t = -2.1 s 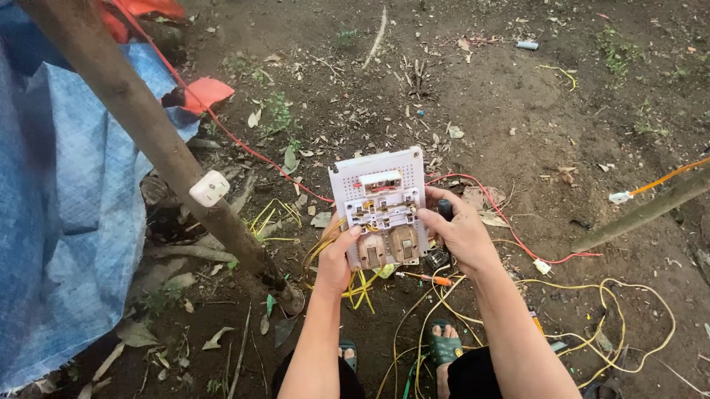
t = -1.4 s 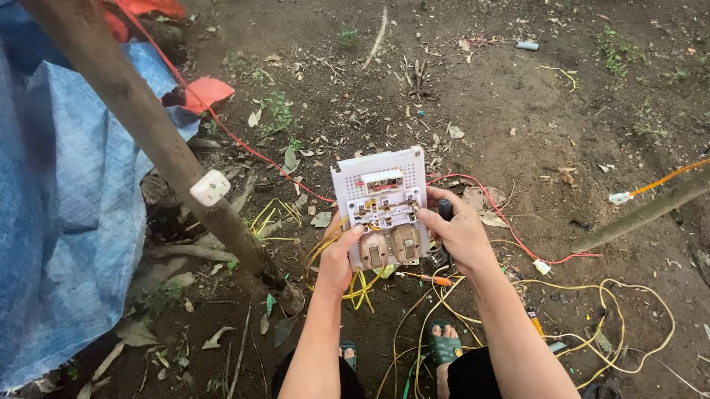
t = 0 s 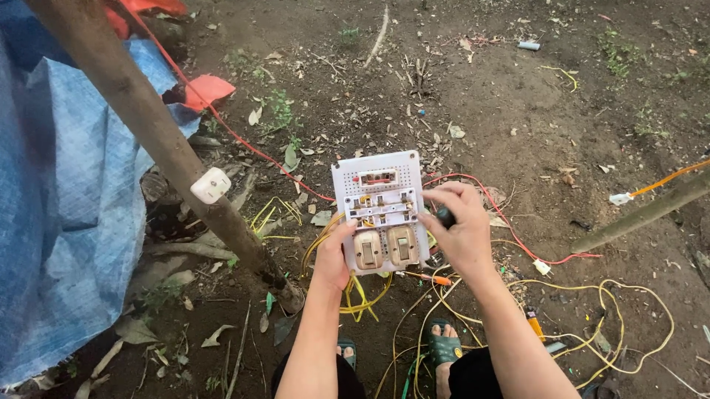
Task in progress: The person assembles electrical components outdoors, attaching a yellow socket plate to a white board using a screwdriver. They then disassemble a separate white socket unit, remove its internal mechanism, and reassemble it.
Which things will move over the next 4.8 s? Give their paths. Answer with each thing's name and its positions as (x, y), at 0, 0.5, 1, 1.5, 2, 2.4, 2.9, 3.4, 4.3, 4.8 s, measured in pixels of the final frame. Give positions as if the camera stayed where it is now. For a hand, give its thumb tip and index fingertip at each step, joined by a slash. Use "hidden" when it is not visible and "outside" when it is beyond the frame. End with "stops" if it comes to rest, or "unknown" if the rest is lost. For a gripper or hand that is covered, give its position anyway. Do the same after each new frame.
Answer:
black-handled screwdriver: (444, 217) (434, 227) (432, 227) (436, 226) (444, 223) (442, 221) (443, 224) (440, 226) (441, 221) (444, 220)
left hand: (353, 223)/(354, 205) (358, 228)/(357, 212) (360, 228)/(357, 210) (361, 228)/(357, 210) (355, 226)/(357, 211) (366, 229)/(363, 206) (361, 224)/(361, 204) (363, 227)/(360, 203) (368, 227)/(363, 202) (362, 228)/(361, 204)
right hand: (420, 216)/(422, 193) (416, 219)/(413, 213) (415, 219)/(416, 216) (416, 220)/(418, 216) (419, 215)/(418, 207) (420, 222)/(418, 212) stops

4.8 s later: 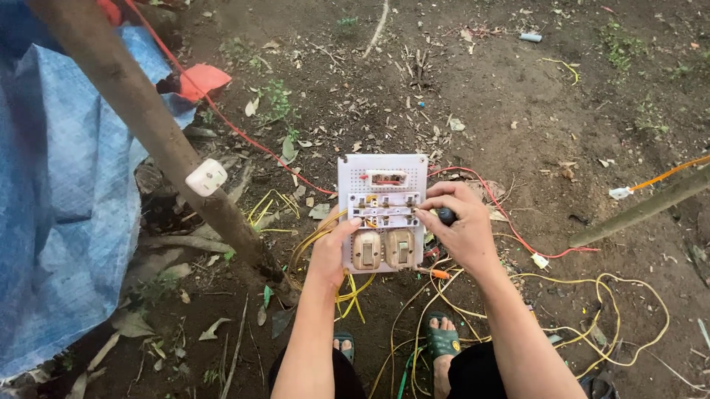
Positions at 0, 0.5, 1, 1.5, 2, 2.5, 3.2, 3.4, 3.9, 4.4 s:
white electrical board with switches and yellow wires: (383, 213) (327, 215) (320, 239) (324, 274) (335, 250) (362, 232) (369, 234) (366, 234) (357, 229) (356, 230)
black-handled screwdriver: (445, 215) (451, 200) (453, 233) (458, 230) (465, 227) (477, 222) (417, 234) (413, 233) (403, 229) (398, 229)
yellow socket plate: hidden (415, 217) (415, 217) (449, 211) (442, 237) (254, 184) (100, 209) (103, 207) (216, 197) (250, 197)
left hand: (361, 223)/(361, 198) (311, 222)/(311, 215) (296, 272)/(297, 240) (290, 312)/(295, 281) (310, 276)/(317, 257) (331, 239)/(348, 233) (327, 231)/(353, 234) (327, 224)/(350, 239) (333, 230)/(334, 212) (341, 236)/(338, 213)
right hand: (419, 214)/(420, 208) (438, 205)/(437, 199) (452, 242)/(450, 239) (469, 240)/(482, 219) (482, 255)/(481, 238) (454, 244)/(455, 198) (396, 255)/(393, 209) (390, 252)/(386, 209) (379, 247)/(378, 204) (372, 247)/(370, 204)

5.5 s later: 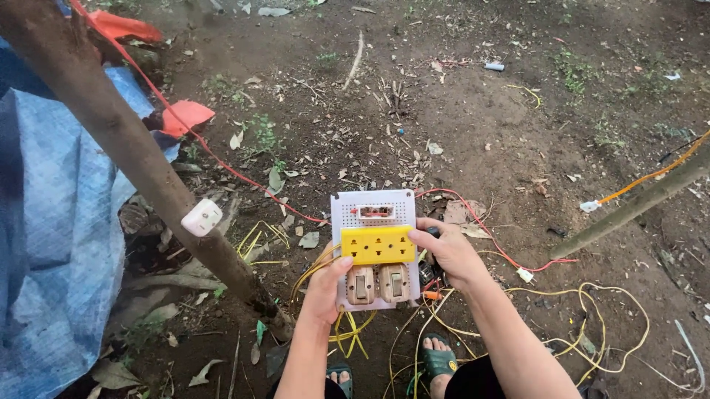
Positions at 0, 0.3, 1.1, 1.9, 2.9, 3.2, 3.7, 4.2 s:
black-handled screwdriver: (432, 234) (431, 235) (432, 236) (426, 265) (431, 261) (431, 258) (428, 263) (434, 258)
left hand: (350, 263)/(348, 241) (359, 262)/(352, 232) (378, 264)/(362, 231) (374, 267)/(359, 234) (339, 255)/(347, 241) (341, 245)/(362, 251) (341, 249)/(350, 233) (340, 246)/(351, 239)
right hand: (407, 233)/(405, 225) (407, 235)/(408, 214) (407, 241)/(408, 224) (403, 260)/(400, 231) stops

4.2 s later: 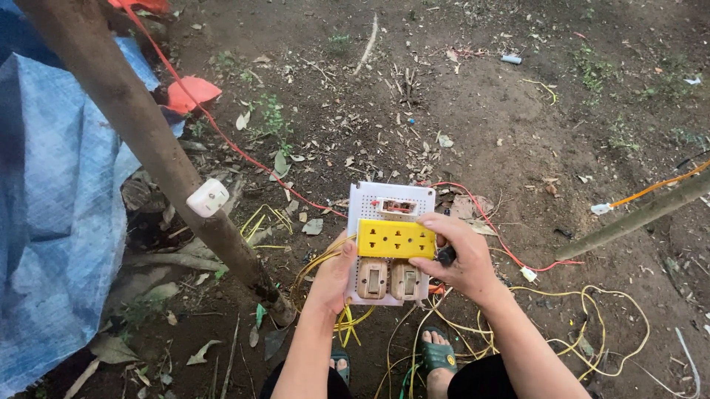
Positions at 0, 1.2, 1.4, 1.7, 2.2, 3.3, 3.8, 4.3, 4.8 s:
black-handled screwdriver: (446, 255) (441, 251) (438, 253) (444, 242) (435, 256) (442, 240) stops
left hand: (348, 236)/(358, 230) (378, 246)/(370, 223) (375, 244)/(371, 226) (370, 242)/(368, 227) (363, 242)/(361, 225) (398, 272)/(377, 238) (410, 274)/(381, 243) (402, 259)/(369, 223) (399, 268)/(373, 242)
right hand: (411, 255)/(424, 222) (412, 252)/(420, 219) (408, 255)/(410, 227) (413, 241)/(418, 213) (419, 230)/(415, 224) (423, 237)/(419, 224) (427, 235)/(421, 221) (419, 236)/(424, 222) (415, 244)/(426, 223)

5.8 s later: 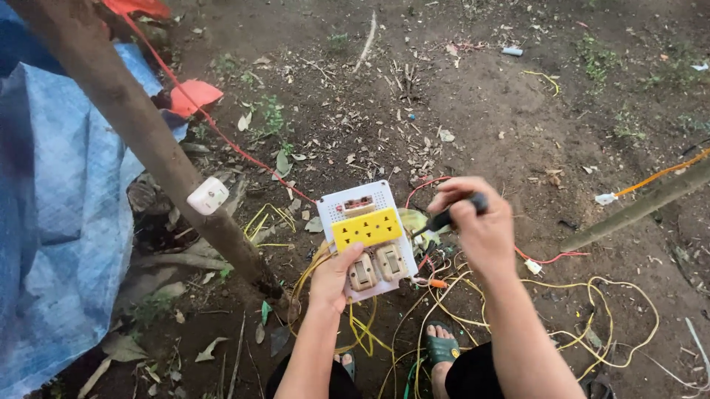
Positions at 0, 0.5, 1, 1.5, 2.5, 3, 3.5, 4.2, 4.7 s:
white electrical board with switches and yellow wires: (366, 239) (368, 238) (368, 235) (367, 235) (336, 214) (338, 214) (339, 211) (338, 218) (336, 219)
black-handled screwdriver: (448, 215) (410, 229) (406, 229) (397, 233) (385, 242) (387, 245) (381, 243) (390, 246) (401, 234)
yellow socket plate: (366, 229) (371, 234) (370, 231) (371, 229) (348, 226) stops
left hand: (364, 252)/(353, 245) (376, 250)/(357, 233) (378, 249)/(356, 231) (379, 254)/(354, 231) (352, 248)/(326, 230) (350, 251)/(324, 230) (356, 251)/(326, 227) (355, 250)/(326, 222) (353, 250)/(322, 221)
right hand: (453, 201)/(439, 188) (395, 230)/(397, 223) (390, 238)/(392, 218) (383, 241)/(392, 221) (394, 252)/(392, 243) (393, 260)/(392, 237) (391, 251)/(384, 234) (395, 255)/(393, 243) (405, 247)/(404, 232)

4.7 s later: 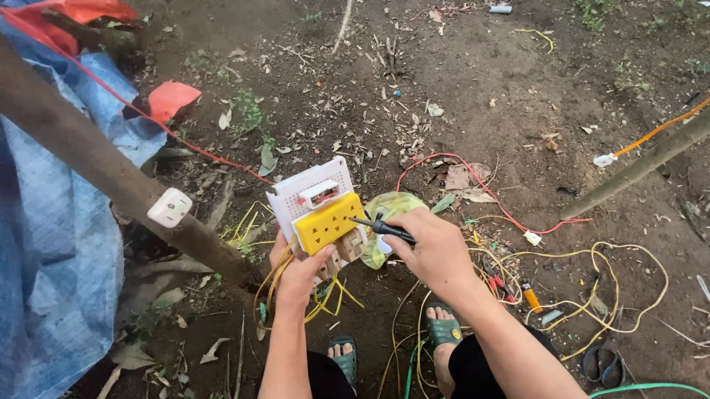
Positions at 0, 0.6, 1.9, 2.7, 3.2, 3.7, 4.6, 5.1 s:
white electrical board with switches and yellow wires: (319, 216) (321, 218) (328, 219) (338, 232) (349, 240) (355, 241) (316, 259) (308, 268)
black-handled screwdriver: (384, 227) (378, 229) (379, 233) (434, 216) (404, 220) (402, 224) (427, 224) (421, 265)
yellow socket plate: (331, 223) (332, 225) (338, 228) (333, 234) (348, 243) (352, 240) (316, 254) (306, 261)
left hand: (339, 246)/(306, 219) (339, 248)/(309, 225) (342, 252)/(317, 231) (327, 261)/(319, 233) (350, 277)/(329, 231) (347, 264)/(337, 243) (313, 266)/(306, 270) (302, 269)/(300, 276)
right hand: (388, 240)/(387, 225) (381, 242)/(379, 227) (388, 243)/(396, 238) (408, 221)/(420, 225) (378, 246)/(384, 234) (378, 244)/(384, 234) (411, 236)/(411, 225) (415, 273)/(420, 273)

